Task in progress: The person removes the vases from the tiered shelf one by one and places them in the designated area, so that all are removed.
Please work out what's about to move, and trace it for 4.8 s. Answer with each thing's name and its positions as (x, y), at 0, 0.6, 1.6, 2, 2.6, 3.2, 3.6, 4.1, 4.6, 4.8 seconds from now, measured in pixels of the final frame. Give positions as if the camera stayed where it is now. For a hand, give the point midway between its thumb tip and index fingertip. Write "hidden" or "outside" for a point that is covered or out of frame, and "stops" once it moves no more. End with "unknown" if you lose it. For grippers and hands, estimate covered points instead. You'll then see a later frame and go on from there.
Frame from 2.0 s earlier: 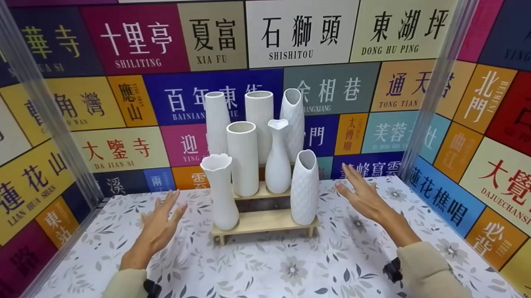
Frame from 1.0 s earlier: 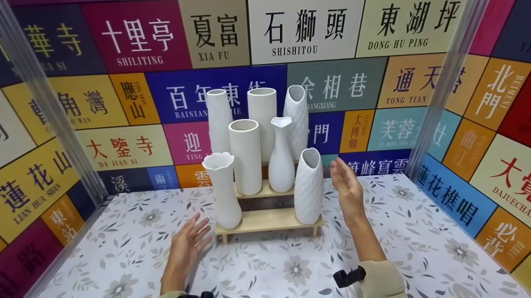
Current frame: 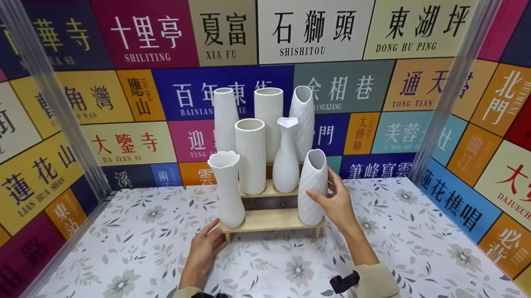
white diamond-textured vase with slanted mouth: (313, 188) (313, 188) (342, 178) (350, 173) (350, 169) (344, 171) stops
right hand: (322, 174) (319, 180) (349, 169) (357, 162) (356, 163) (352, 163) (353, 164) (359, 155) (341, 154) (326, 159)

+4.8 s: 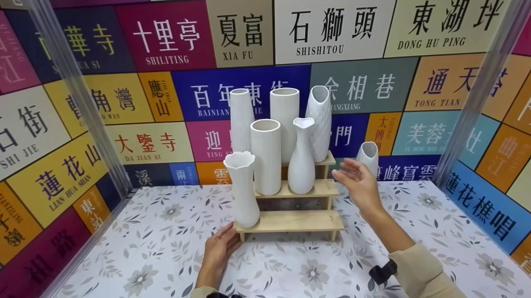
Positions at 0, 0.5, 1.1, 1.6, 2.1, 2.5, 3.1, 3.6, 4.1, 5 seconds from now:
white vase with wide scalloped rim: (244, 190) (244, 190) (244, 190) (243, 189) (243, 189) (243, 189) (258, 191) (296, 185) (341, 179) (390, 184)
right hand: (344, 161) (308, 178) (267, 187) (255, 183) (249, 183) (249, 183) (263, 186) (301, 180) (347, 172) (396, 176)

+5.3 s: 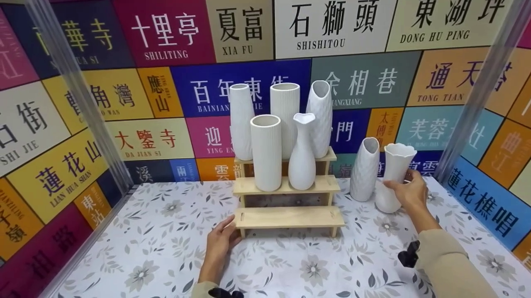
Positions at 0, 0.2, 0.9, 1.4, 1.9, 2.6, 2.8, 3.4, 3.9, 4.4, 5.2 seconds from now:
right hand: (402, 172) (401, 170) (399, 175) (396, 177) (398, 182) (397, 182) (397, 182) (385, 167) (349, 157) (322, 159) (309, 158)

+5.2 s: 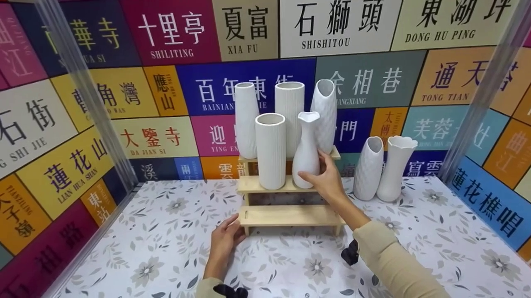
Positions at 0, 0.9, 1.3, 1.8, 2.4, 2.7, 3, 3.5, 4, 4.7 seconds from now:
white bulbous narrow-necked vase: (306, 153) (314, 153) (339, 153) (377, 163) (413, 174) (419, 178) (419, 181) (422, 182) (422, 181) (422, 177)
right hand: (313, 156) (319, 159) (344, 161) (381, 168) (417, 180) (423, 183) (425, 186) (428, 188) (429, 190) (428, 184)

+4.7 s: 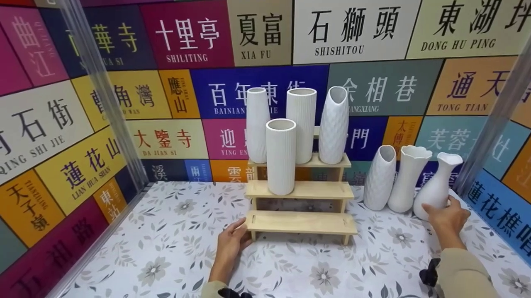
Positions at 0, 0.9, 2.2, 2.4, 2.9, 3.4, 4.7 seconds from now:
right hand: (443, 197) (444, 196) (444, 188) (441, 180) (418, 162) (360, 163) (295, 156)

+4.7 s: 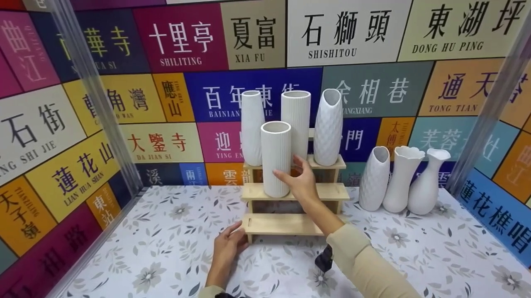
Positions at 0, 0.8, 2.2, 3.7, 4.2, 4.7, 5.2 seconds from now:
white ribbed cylindrical vase: (276, 160) (276, 160) (346, 171) (386, 190) (385, 195) stops
right hand: (291, 158) (284, 159) (353, 171) (393, 188) (392, 193) (396, 192) (397, 196)

